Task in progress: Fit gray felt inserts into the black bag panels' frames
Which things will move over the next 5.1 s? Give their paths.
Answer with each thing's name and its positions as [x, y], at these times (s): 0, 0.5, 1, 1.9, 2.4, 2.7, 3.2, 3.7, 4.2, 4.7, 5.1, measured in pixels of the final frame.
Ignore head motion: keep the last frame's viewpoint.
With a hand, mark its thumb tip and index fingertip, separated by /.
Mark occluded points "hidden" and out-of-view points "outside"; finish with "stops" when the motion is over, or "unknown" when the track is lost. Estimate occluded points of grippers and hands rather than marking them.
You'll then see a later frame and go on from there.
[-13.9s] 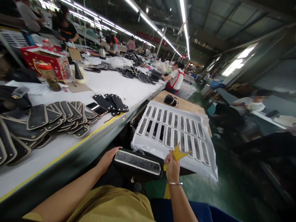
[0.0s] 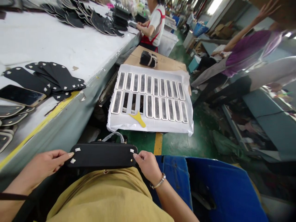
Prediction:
black handbag with wrapped handle: [105, 144] [105, 144] [105, 144] [104, 142] [103, 143] [102, 143] [103, 142] [101, 143] [101, 143] [102, 139] [100, 140]
right hand: [135, 155]/[138, 163] [136, 155]/[138, 164] [135, 155]/[138, 164] [136, 156]/[141, 163] [141, 155]/[141, 163] [140, 156]/[141, 163] [136, 159]/[139, 165] [139, 154]/[140, 161] [135, 161]/[139, 147] [134, 156]/[134, 145] [130, 157]/[133, 142]

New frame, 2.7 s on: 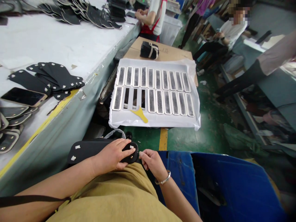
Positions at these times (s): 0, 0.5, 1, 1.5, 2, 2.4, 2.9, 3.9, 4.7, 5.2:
black handbag with wrapped handle: [101, 140] [101, 139] [100, 140] [100, 139] [100, 136] [98, 136] [100, 140] [93, 140] [108, 136] [104, 139]
black oblong panel with taped studs: [101, 152] [101, 151] [100, 151] [100, 151] [99, 148] [99, 148] [109, 153] [108, 150] [105, 150] [99, 152]
left hand: [125, 161]/[134, 150] [125, 161]/[134, 150] [125, 161]/[135, 150] [125, 162]/[134, 151] [125, 159]/[133, 137] [126, 160]/[132, 134] [105, 166]/[114, 135] [105, 161]/[112, 133] [96, 161]/[102, 132] [84, 160]/[90, 130]
right hand: [140, 152]/[141, 160] [135, 155]/[139, 161] [139, 150]/[141, 157] [135, 158]/[139, 142] [132, 152]/[133, 141] [129, 153]/[131, 138] [122, 162]/[125, 142] [117, 162]/[121, 140] [113, 162]/[115, 141] [113, 161]/[114, 141]

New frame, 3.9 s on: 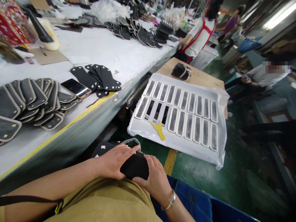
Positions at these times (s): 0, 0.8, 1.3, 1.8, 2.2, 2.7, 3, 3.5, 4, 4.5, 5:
black handbag with wrapped handle: [118, 146] [132, 146] [127, 148] [120, 148] [118, 148] [120, 148] [121, 147] [121, 146] [117, 147] [118, 148] [117, 150]
black oblong panel with taped studs: [129, 162] [127, 161] [122, 162] [115, 158] [112, 159] [114, 158] [114, 157] [114, 159] stops
left hand: [124, 173]/[140, 147] [116, 170]/[131, 143] [106, 164]/[121, 138] [104, 168]/[119, 139] [100, 169]/[115, 138] [100, 166]/[115, 137] [101, 166]/[115, 137] [101, 165]/[115, 144] stops
right hand: [135, 179]/[144, 156] [131, 177]/[138, 155] [131, 175]/[137, 155] [115, 170]/[122, 148] [114, 171]/[122, 148] [118, 170]/[124, 148] [118, 162]/[123, 152] [124, 150]/[125, 155] [118, 149]/[122, 151] [118, 145]/[121, 150] [117, 145]/[123, 149]

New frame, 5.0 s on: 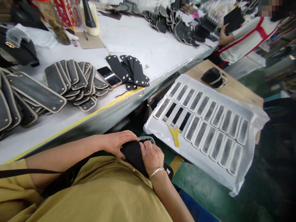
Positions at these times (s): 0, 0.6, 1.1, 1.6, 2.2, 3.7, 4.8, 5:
black handbag with wrapped handle: [141, 147] [143, 144] [142, 143] [147, 144] [144, 142] [134, 150] [134, 146] [137, 148]
left hand: [124, 156]/[139, 142] [123, 157]/[140, 140] [124, 157]/[140, 140] [126, 157]/[141, 140] [119, 160]/[127, 126] [118, 142]/[125, 132] [119, 135]/[126, 132] [121, 138]/[126, 133]
right hand: [141, 142]/[144, 147] [141, 149]/[147, 153] [143, 146]/[147, 152] [143, 156]/[151, 154] [141, 153]/[149, 141] [124, 146]/[134, 138] [126, 151]/[131, 134] [133, 159]/[135, 142]

